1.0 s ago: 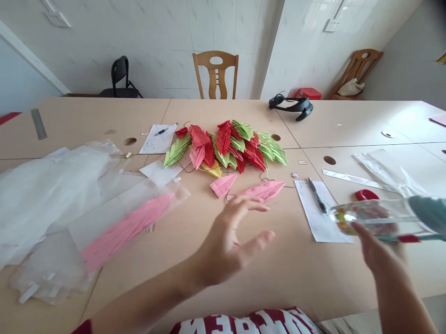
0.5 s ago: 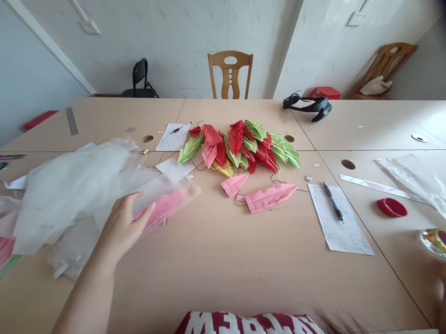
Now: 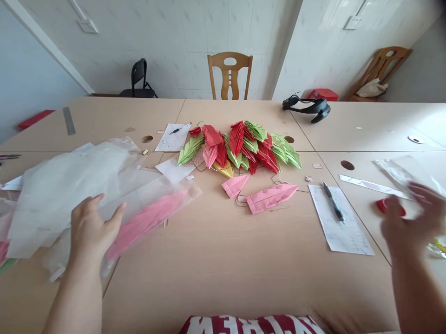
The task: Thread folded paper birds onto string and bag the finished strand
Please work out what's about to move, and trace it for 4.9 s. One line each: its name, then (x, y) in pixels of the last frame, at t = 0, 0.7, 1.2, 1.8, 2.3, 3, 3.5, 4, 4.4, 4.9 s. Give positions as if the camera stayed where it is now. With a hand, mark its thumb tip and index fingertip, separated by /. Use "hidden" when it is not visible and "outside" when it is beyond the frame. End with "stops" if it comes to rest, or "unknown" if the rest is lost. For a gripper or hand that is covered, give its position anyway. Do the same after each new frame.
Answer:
small stack of pink paper birds: (235, 186) (235, 186) (239, 183) (237, 184) (240, 189) (242, 191) (243, 187) (244, 195) (244, 197) (243, 187)
left hand: (128, 203)/(112, 191) (230, 190)/(224, 193) (227, 189)/(225, 187) (227, 190)/(228, 188) (232, 195)/(232, 187) (242, 194)/(241, 194) (236, 193)/(237, 186) (243, 200)/(244, 198) (245, 204)/(246, 204) (235, 195)/(236, 192)

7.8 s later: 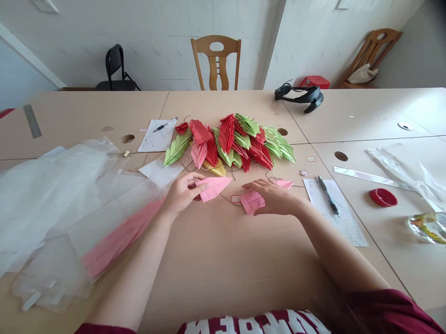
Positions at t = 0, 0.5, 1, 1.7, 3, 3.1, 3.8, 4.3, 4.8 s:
small stack of pink paper birds: (213, 187) (198, 191) (205, 190) (218, 194) (230, 191) (230, 190) (228, 183) (225, 183) (224, 181)
strand of pink paper birds on string: (261, 198) (261, 192) (265, 198) (279, 196) (267, 187) (268, 185) (258, 172) (258, 171) (257, 167)
left hand: (211, 186)/(206, 183) (195, 187)/(196, 184) (198, 188)/(201, 184) (210, 191)/(214, 187) (230, 193)/(228, 196) (228, 192)/(226, 195) (226, 188)/(222, 190) (221, 186)/(218, 189) (220, 186)/(218, 189)
right hand: (253, 212)/(243, 190) (260, 200)/(249, 182) (258, 208)/(247, 192) (243, 192)/(241, 200) (293, 168)/(276, 161) (290, 166)/(270, 167) (275, 166)/(281, 178) (279, 169)/(284, 176) (284, 160)/(281, 165)

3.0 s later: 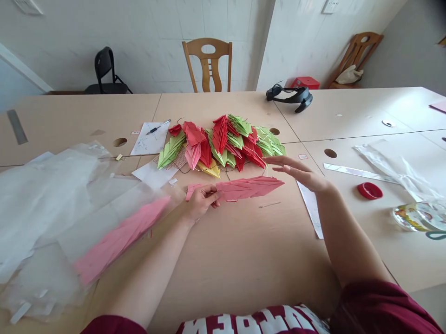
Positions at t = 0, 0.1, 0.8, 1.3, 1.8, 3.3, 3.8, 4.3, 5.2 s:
small stack of pink paper birds: (224, 191) (224, 190) (222, 183) (219, 183) (218, 181) (228, 185) (229, 190) stops
strand of pink paper birds on string: (259, 186) (261, 184) (250, 171) (250, 171) (249, 166) (265, 184) (268, 181) stops
left hand: (224, 193)/(222, 196) (223, 192)/(221, 195) (220, 188)/(217, 190) (215, 187)/(213, 190) (214, 186)/(212, 189) (225, 192)/(224, 189) (224, 195)/(226, 194) (226, 197)/(229, 194) (228, 199)/(231, 197)
right hand: (284, 166)/(268, 160) (281, 164)/(262, 166) (267, 165)/(273, 177) (271, 168)/(275, 174) (275, 159)/(273, 164) (280, 176)/(282, 179) (235, 189)/(234, 190) (236, 189)/(234, 193) (237, 192)/(234, 195)

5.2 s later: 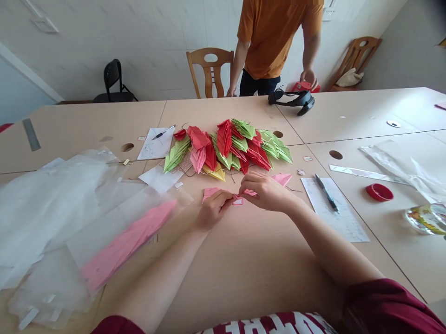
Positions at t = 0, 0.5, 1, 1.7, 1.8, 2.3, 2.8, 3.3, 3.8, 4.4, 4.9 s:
left hand: (235, 201)/(238, 199) (233, 203)/(240, 198) (231, 200)/(236, 197) (233, 200)/(237, 197) (234, 199)/(236, 197) (235, 195)/(238, 195) (237, 193)/(238, 191) (235, 189)/(234, 188) (238, 192)/(238, 192) (242, 196)/(240, 198) (238, 196)/(239, 193)
right hand: (244, 194)/(241, 197) (243, 198)/(240, 199) (242, 196)/(239, 196) (239, 195)/(239, 197) (240, 195)/(240, 198) (241, 192)/(239, 198) (245, 188)/(244, 192) (251, 182)/(249, 188) (246, 190)/(244, 191) (242, 194)/(243, 194) (242, 193)/(244, 193)

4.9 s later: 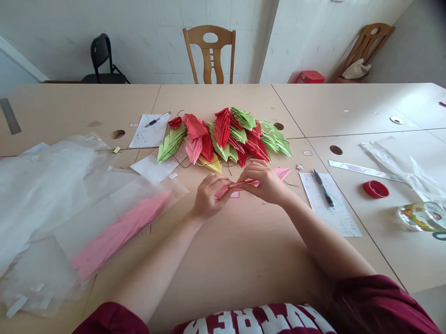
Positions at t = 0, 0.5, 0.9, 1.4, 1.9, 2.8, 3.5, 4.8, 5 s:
left hand: (233, 189)/(234, 187) (231, 189)/(232, 192) (227, 187)/(230, 190) (228, 188)/(229, 186) (236, 188)/(235, 188) (223, 186)/(231, 178) (227, 189)/(228, 186) (227, 193)/(229, 190) (229, 195)/(232, 194)
right hand: (238, 187)/(240, 187) (241, 186)/(238, 190) (245, 183)/(244, 186) (245, 181)/(246, 182) (242, 183)/(242, 187) (248, 168)/(249, 169) (238, 184)/(237, 185) (241, 186)/(239, 188) (238, 191)/(236, 193)

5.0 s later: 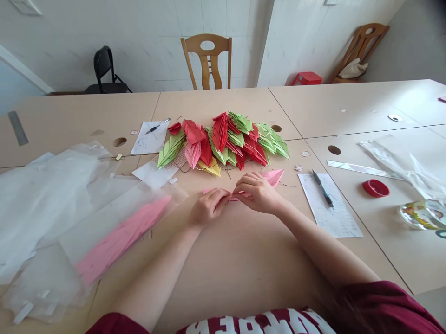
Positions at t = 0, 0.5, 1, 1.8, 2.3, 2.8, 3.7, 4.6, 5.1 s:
small stack of pink paper birds: (232, 196) (232, 196) (232, 196) (232, 195) (232, 196) (228, 192) (218, 187) (226, 191) (230, 186)
left hand: (228, 199)/(231, 197) (227, 198)/(230, 198) (224, 197)/(228, 194) (229, 197)/(231, 195) (230, 199)/(233, 199) (229, 189)/(226, 205) (208, 183)/(205, 191) (228, 195)/(229, 190) (230, 193)/(215, 204)
right hand: (237, 194)/(235, 196) (245, 193)/(242, 195) (245, 191)/(242, 194) (238, 195)/(236, 195) (237, 198)/(233, 199) (231, 200)/(229, 198) (246, 186)/(239, 175) (240, 190)/(242, 190) (237, 189)/(240, 196)

